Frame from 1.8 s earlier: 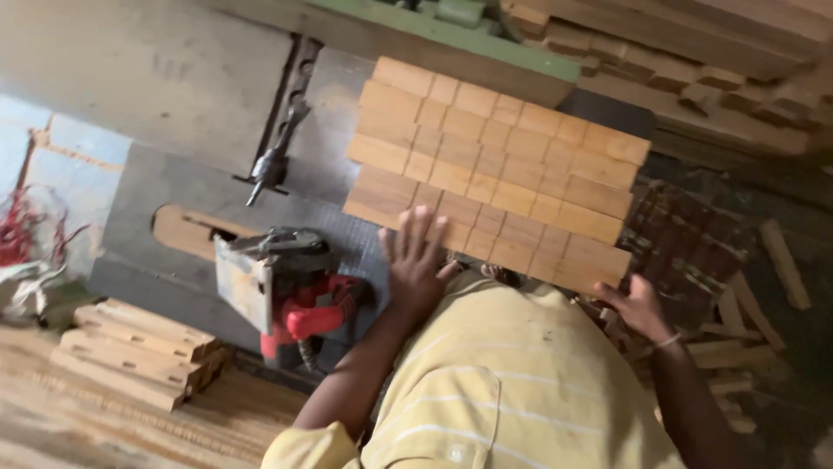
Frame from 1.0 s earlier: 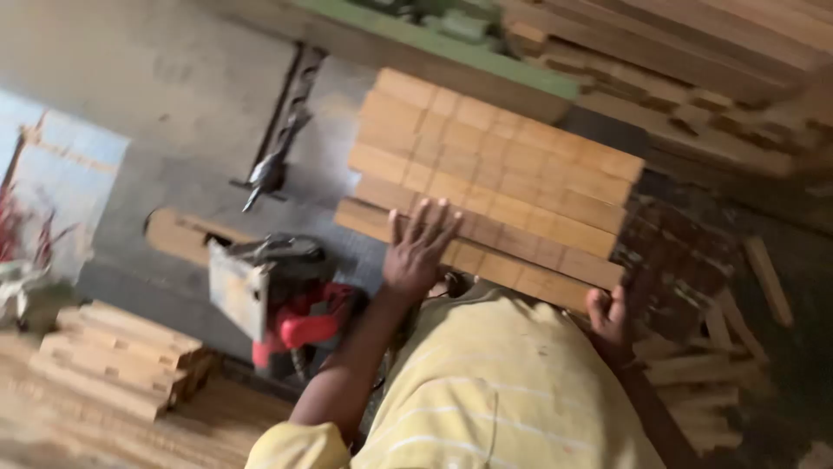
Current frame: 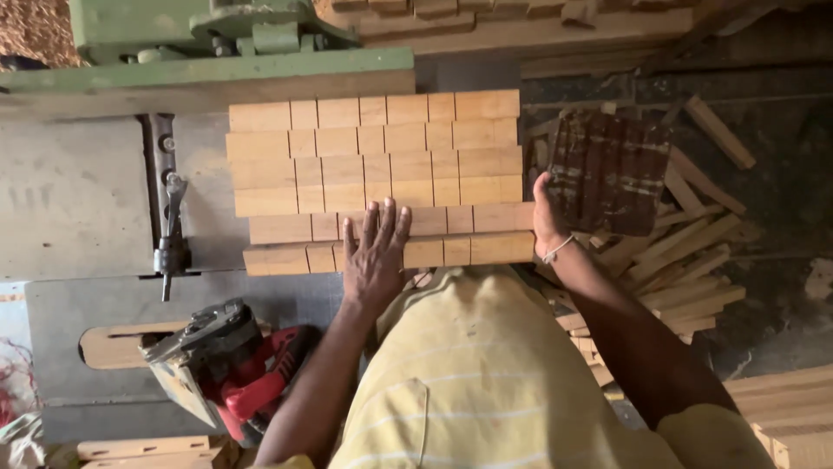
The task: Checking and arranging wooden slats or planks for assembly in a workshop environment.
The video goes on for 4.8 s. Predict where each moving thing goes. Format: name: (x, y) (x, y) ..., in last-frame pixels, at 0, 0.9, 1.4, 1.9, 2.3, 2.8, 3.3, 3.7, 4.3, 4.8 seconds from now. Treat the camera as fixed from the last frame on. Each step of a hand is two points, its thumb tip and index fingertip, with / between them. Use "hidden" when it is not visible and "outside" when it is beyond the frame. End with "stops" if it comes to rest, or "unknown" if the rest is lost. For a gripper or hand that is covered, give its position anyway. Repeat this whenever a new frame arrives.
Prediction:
red and black circular saw: (232, 369) (232, 369) (232, 369) (232, 369) (232, 369) (179, 393) (165, 426) (127, 411) stops
metal drill chuck with long bit: (171, 242) (171, 242) (171, 242) (171, 242) (171, 242) (171, 242) (214, 268) (290, 244) (639, 284) (584, 266)
grooved wooden slat: (389, 255) (385, 256) (424, 243) (425, 247) (425, 247) (425, 247) (425, 247) (425, 247) (346, 270) (353, 277)
pinkish grooved wooden slat: (391, 224) (386, 226) (424, 220) (426, 221) (426, 221) (426, 221) (426, 221) (426, 221) (348, 242) (355, 250)
left hand: (419, 270)/(405, 207) (433, 276)/(404, 201) (433, 285)/(410, 210) (406, 305)/(381, 243) (276, 403)/(266, 399) (202, 393)/(191, 376) (216, 407)/(204, 401) (276, 360)/(253, 337) (415, 301)/(401, 222) (423, 308)/(408, 229)
right hand: (549, 173)/(543, 171) (512, 182)/(539, 133) (453, 244)/(460, 185) (450, 263)/(454, 205) (227, 302)/(190, 235) (193, 294)/(182, 262) (177, 296)/(193, 283) (267, 275)/(269, 225) (653, 277)/(646, 268) (589, 260)/(589, 259)

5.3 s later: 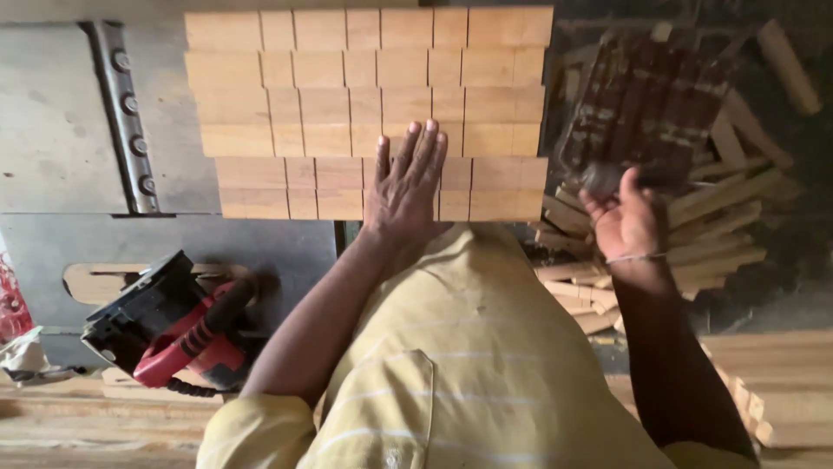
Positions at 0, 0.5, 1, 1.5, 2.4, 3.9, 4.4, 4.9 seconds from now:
metal drill chuck with long bit: (614, 180) (614, 183) (595, 233) (627, 220) (615, 213) (232, 126) (240, 125) (237, 120)
grooved wooden slat: (380, 205) (383, 209) (383, 205) (382, 208) (384, 213) (502, 199) (510, 198) (512, 194)
pinkish grooved wooden slat: (380, 173) (381, 178) (381, 174) (379, 177) (381, 183) (505, 166) (514, 164) (515, 159)
grooved wooden slat: (371, 141) (371, 141) (371, 141) (371, 141) (371, 141) (337, 148) (339, 142) (339, 140)
left hand: (457, 223)/(440, 134) (466, 229)/(439, 135) (470, 227)/(440, 136) (465, 227)/(437, 138) (464, 229)/(437, 139) (437, 199)/(392, 130) (437, 194)/(394, 124) (438, 191)/(395, 122)
right hand: (643, 169)/(630, 167) (643, 170)/(632, 170) (583, 239)/(607, 214) (633, 216)/(632, 207) (628, 205)/(622, 203) (187, 138)/(183, 138) (199, 140)/(195, 139) (194, 140)/(191, 142)

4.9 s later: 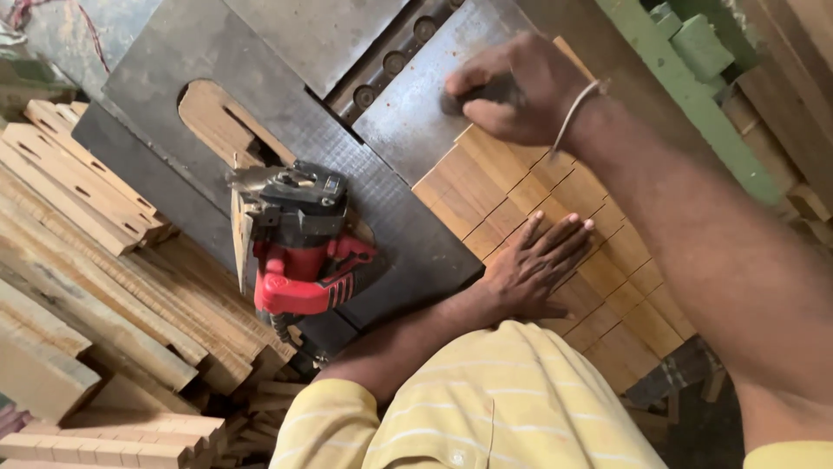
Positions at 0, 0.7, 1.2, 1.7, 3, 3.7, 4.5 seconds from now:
metal drill chuck with long bit: (479, 94) (466, 104) (498, 93) (467, 102) (464, 68) (486, 50) (812, 219)
grooved wooden slat: (521, 281) (522, 281) (520, 302) (528, 300) (531, 291) (521, 287) (532, 299)
pinkish grooved wooden slat: (544, 261) (545, 259) (541, 281) (547, 277) (549, 267) (539, 263) (559, 280)
grooved wooden slat: (568, 237) (568, 237) (562, 259) (562, 254) (561, 243) (551, 240) (595, 267)
grooved wooden slat: (592, 212) (592, 213) (583, 230) (587, 225) (589, 212) (581, 208) (619, 243)
grooved wooden slat: (614, 199) (614, 199) (614, 199) (607, 196) (612, 179) (609, 178) (646, 221)
grooved wooden slat: (633, 149) (633, 149) (633, 149) (633, 149) (633, 149) (633, 150) (675, 203)
left hand: (567, 317)/(589, 242) (570, 318)/(592, 241) (576, 301)/(583, 215) (582, 296)/(585, 211) (588, 287)/(584, 202) (583, 286)/(576, 199) (583, 293)/(610, 212)
right hand: (469, 110)/(455, 99) (464, 119)/(452, 112) (490, 109)/(479, 100) (466, 123)/(455, 116) (451, 93)/(440, 81) (467, 81)/(456, 64) (821, 253)/(829, 225)

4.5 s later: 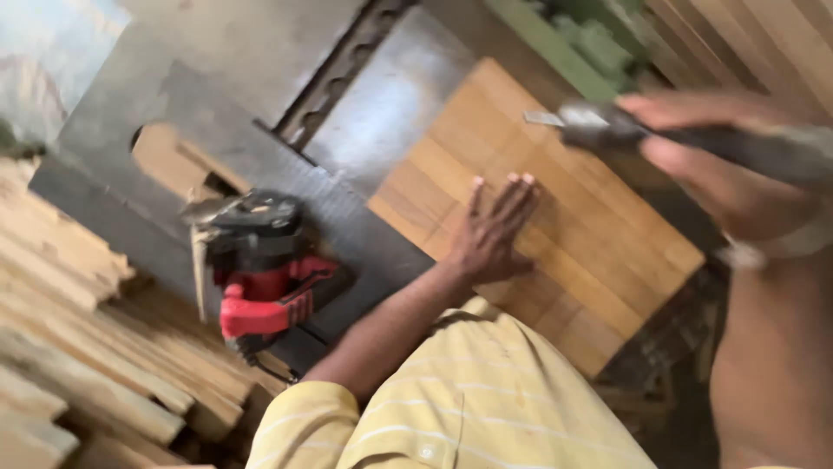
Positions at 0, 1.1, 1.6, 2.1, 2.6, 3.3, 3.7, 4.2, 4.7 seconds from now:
metal drill chuck with long bit: (631, 130) (633, 319) (631, 317) (628, 322) (625, 322) (633, 322) (610, 358) (614, 350) (639, 305)
grooved wooden slat: (484, 280) (526, 280) (531, 283) (528, 282) (530, 282) (535, 283) (534, 279) (533, 282) (527, 285)
pinkish grooved wooden slat: (504, 258) (547, 257) (551, 260) (549, 260) (551, 262) (556, 261) (555, 258) (554, 261) (547, 264)
grooved wooden slat: (525, 234) (529, 215) (532, 218) (530, 217) (531, 218) (535, 219) (533, 215) (532, 219) (524, 222)
grooved wooden slat: (547, 212) (543, 186) (545, 188) (544, 188) (543, 188) (546, 190) (546, 187) (544, 191) (535, 194)
grooved wooden slat: (569, 190) (577, 170) stops
grooved wooden slat: (590, 169) (680, 190) stops
left hand: (529, 266)/(531, 187) (524, 314)/(564, 240) (528, 316)/(565, 243) (522, 314)/(563, 243) (526, 319)/(563, 244) (528, 318)/(565, 245) (527, 311)/(567, 244) (526, 317)/(568, 243) (523, 324)/(573, 247)
right hand: (648, 156)/(643, 131) (647, 326)/(644, 321) (649, 326)/(645, 320) (644, 327)/(636, 322) (642, 330)/(636, 325) (649, 330)/(644, 326) (624, 358)/(619, 357) (628, 350)/(619, 349) (653, 311)/(647, 310)

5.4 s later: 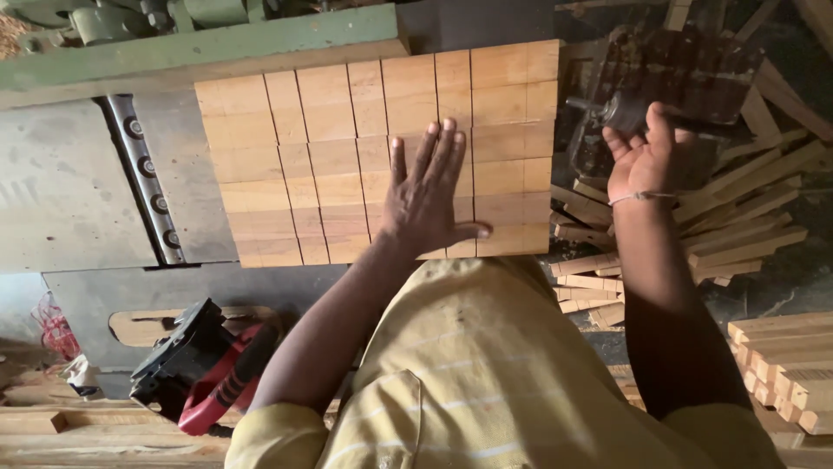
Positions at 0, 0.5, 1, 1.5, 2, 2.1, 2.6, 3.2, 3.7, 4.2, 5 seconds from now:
metal drill chuck with long bit: (640, 115) (633, 103) (633, 101) (638, 105) (640, 96) (634, 97) (632, 85) (622, 87) (644, 170) (661, 232) outside
grooved wooden slat: (383, 155) (383, 148) (381, 146) (386, 162) (385, 166) (386, 167) (384, 168) (387, 160) (354, 127) stops
grooved wooden slat: (380, 119) (380, 113) (379, 109) (385, 127) (384, 131) (385, 133) (382, 134) (383, 126) (346, 97) stops
grooved wooden slat: (377, 79) (377, 79) (377, 79) (377, 79) (385, 91) (385, 93) (379, 96) (378, 89) (337, 65) stops
left hand: (491, 245)/(457, 139) (493, 228)/(458, 129) (494, 226)/(458, 128) (496, 208)/(455, 116) (492, 195)/(455, 103) (492, 195)/(454, 103) (491, 194)/(450, 102) (489, 185)/(446, 97) (457, 251)/(422, 186) (385, 340)/(385, 287) outside
right hand: (654, 107)/(661, 112) (656, 94)/(659, 93) (653, 94)/(660, 93) (656, 93)/(661, 100) (656, 86)/(657, 88) (654, 86)/(655, 88) (651, 76)/(652, 75) (641, 79)/(649, 83) (647, 226)/(641, 215) (659, 228)/(687, 211) (185, 354)/(216, 359)

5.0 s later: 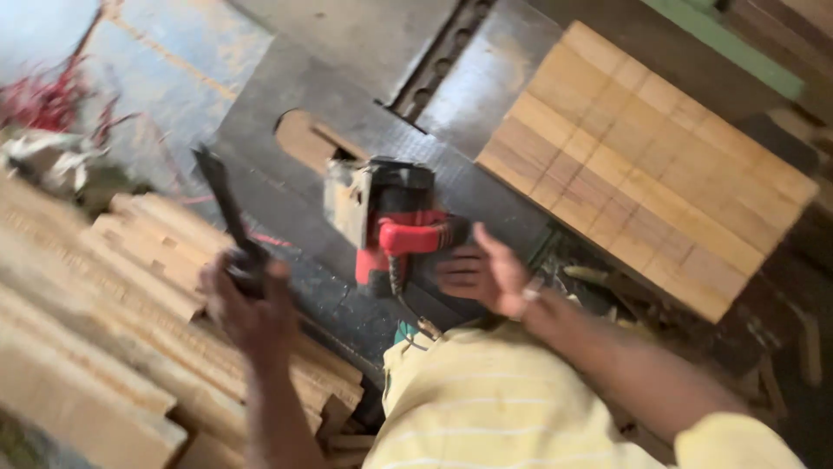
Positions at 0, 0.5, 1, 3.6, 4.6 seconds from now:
red and black circular saw: (391, 219) (418, 225) (692, 303) outside outside
metal drill chuck with long bit: (238, 248) (293, 162) hidden hidden (541, 171)
left hand: (293, 268)/(250, 257) (320, 193)/(297, 176) (599, 295)/(603, 271) unknown
right hand: (480, 227)/(449, 248) (475, 225)/(461, 226) (776, 354)/(771, 338) outside outside

